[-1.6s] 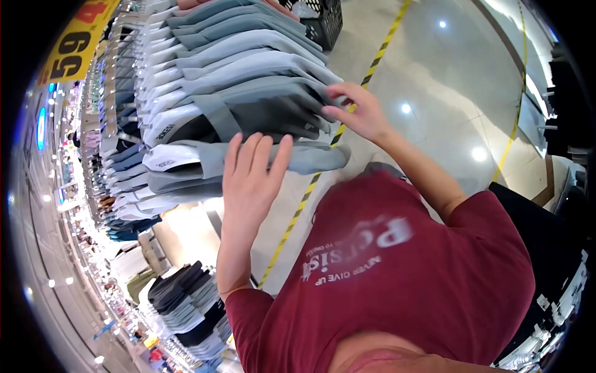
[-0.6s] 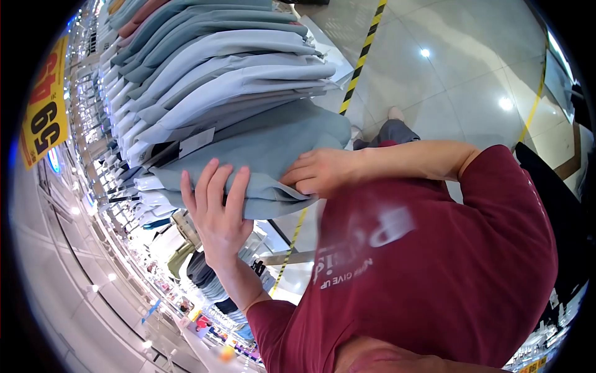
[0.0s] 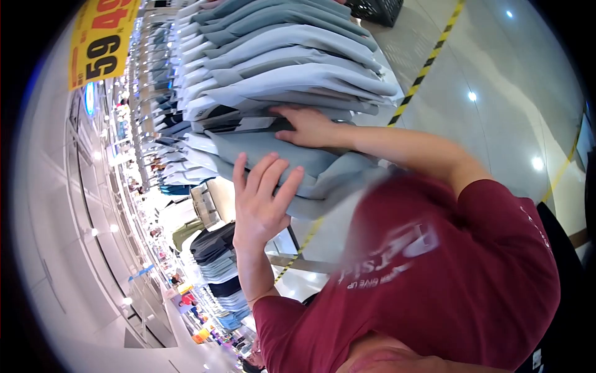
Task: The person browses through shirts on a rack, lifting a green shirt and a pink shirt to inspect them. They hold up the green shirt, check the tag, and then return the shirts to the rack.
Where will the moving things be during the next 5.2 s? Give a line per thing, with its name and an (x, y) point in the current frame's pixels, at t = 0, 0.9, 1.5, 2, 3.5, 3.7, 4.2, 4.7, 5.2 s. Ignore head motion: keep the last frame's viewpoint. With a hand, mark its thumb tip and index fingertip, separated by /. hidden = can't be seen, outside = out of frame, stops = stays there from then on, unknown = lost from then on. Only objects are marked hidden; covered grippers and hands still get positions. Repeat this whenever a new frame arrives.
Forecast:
grey-green polo shirt on white hanger: (303, 203) (278, 207) (264, 215) (264, 214) (222, 202) (221, 197) (222, 197) (267, 161) (252, 161)
grey-green polo shirt with hang tag on white hanger: (289, 160) (257, 152) (257, 152) (257, 152) (257, 152) (257, 152) (257, 152) hidden hidden
left hand: (282, 200)/(297, 170) (266, 214)/(269, 207) (262, 220)/(261, 212) (263, 217)/(263, 210) (261, 220)/(257, 216) (262, 219)/(259, 214) (263, 218)/(260, 210) (268, 193)/(255, 187) (253, 152)/(240, 145)
right hand: (278, 135)/(273, 111) (202, 88)/(198, 76) (177, 112)/(179, 102) (189, 120)/(188, 113) (247, 129)/(246, 121) (245, 140)/(245, 134) (240, 131)/(231, 131) (303, 113)/(294, 95) (260, 140)/(240, 133)

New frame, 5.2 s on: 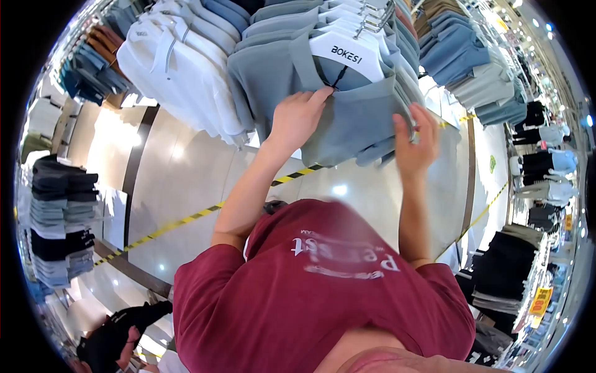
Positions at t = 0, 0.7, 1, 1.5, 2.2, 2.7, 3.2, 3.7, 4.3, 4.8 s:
grey-green polo shirt on white hanger: (331, 112) (320, 112) (327, 111) (321, 112) (321, 114) (324, 121) (275, 171) (266, 192) (319, 144) (334, 108)
grey-green polo shirt with hang tag on white hanger: hidden hidden hidden hidden hidden hidden (329, 101) (352, 114) (457, 208) (434, 249)
left hand: (322, 106)/(330, 89) (328, 110)/(321, 100) (325, 110)/(325, 108) (326, 113)/(326, 112) (327, 111)/(325, 110) (313, 76)/(300, 33) (240, 166)/(229, 148) (218, 178)/(206, 159) (306, 92)/(296, 63) (331, 53)/(305, 32)
right hand: (395, 116)/(409, 103) (337, 103)/(335, 98) (336, 102)/(336, 94) (337, 110)/(339, 102) (377, 106)/(391, 91) (390, 114)/(402, 97) (383, 96)/(400, 81) (419, 103)/(435, 96) (519, 249)/(527, 246) (493, 276)/(502, 272)

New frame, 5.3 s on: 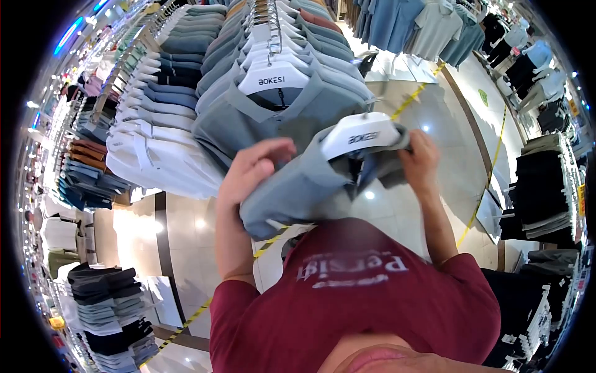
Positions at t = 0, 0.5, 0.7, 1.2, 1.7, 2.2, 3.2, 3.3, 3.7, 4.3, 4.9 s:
grey-green polo shirt with hang tag on white hanger: (312, 182) (276, 174) (282, 189) (272, 207) (277, 212) (282, 212) (278, 212) (279, 213) (285, 213) (294, 210) (292, 210)
left hand: (281, 175)/(288, 146) (230, 177)/(224, 173) (225, 201)/(219, 198) (222, 215)/(216, 210) (226, 217)/(220, 212) (229, 224)/(224, 218) (226, 229)/(218, 225) (226, 230)/(219, 227) (230, 231)/(224, 226) (235, 227)/(230, 222) (235, 231)/(229, 222)
right hand: (400, 148)/(403, 133) (323, 160)/(318, 141) (302, 126)/(294, 109) (272, 104)/(269, 94) (277, 97)/(272, 91) (293, 86)/(298, 79) (303, 120)/(293, 121) (296, 121)/(282, 124) (328, 118)/(300, 123) (318, 128)/(293, 134) (317, 128)/(291, 135)

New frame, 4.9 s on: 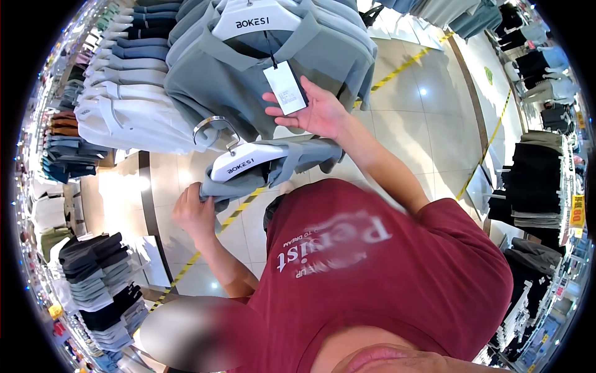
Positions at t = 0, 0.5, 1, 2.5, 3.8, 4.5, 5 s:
grey-green polo shirt with hang tag on white hanger: (272, 170) (273, 171) (275, 170) (282, 148) (274, 94) stops
left hand: (207, 194)/(200, 185) (207, 198)/(202, 190) (207, 197)/(202, 190) (194, 160)/(185, 154) (223, 76)/(201, 72) (267, 105)/(281, 100) (277, 114)/(283, 98)
right hand: (304, 76)/(274, 84) (303, 78)/(273, 84) (302, 77)/(272, 82) (278, 96)/(274, 71) (315, 54)/(319, 43) (297, 69)/(292, 45) (352, 272)/(342, 270)

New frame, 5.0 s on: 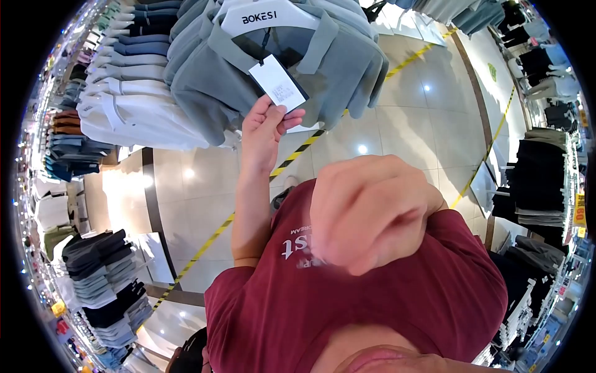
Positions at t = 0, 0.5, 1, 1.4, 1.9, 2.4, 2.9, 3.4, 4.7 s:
left hand: (280, 106)/(285, 91) (282, 109)/(285, 95) (270, 98)/(275, 84) (271, 78)/(297, 70) (277, 60)/(285, 56) (284, 57)/(281, 45) (268, 96)/(260, 91) (274, 99)/(269, 101) (156, 108)/(158, 103)
right hand: (355, 262)/(345, 259) (423, 307)/(439, 304) (395, 319)/(429, 298) (429, 295)/(454, 286) (352, 160)/(355, 160) (362, 159)/(362, 158) (367, 129)/(366, 131) (359, 100)/(361, 98) (374, 63)/(375, 52)

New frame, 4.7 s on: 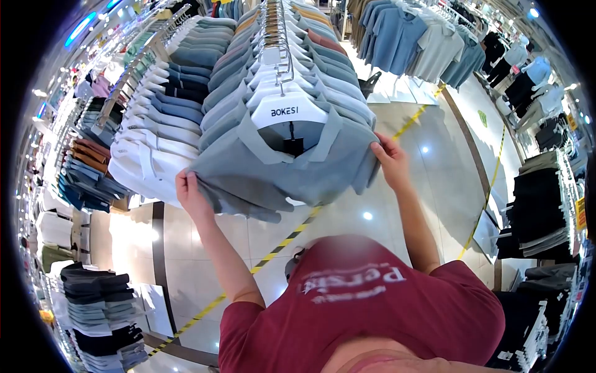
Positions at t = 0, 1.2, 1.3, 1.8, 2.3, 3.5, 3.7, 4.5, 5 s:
left hand: (192, 171)/(193, 167) (286, 172)/(285, 162) (285, 178)/(285, 164) (247, 144)/(236, 116) (247, 125)/(249, 113) (228, 139)/(216, 127) (230, 142)/(215, 133) (229, 145)/(217, 137) (242, 155)/(233, 149)
right hand: (373, 143)/(373, 133) (313, 168)/(315, 163) (305, 181)/(306, 177) (311, 128)/(314, 104) (366, 136)/(371, 124) (359, 145)/(355, 145) (363, 145)/(360, 145) (372, 162)/(365, 150) (358, 170)/(354, 165)

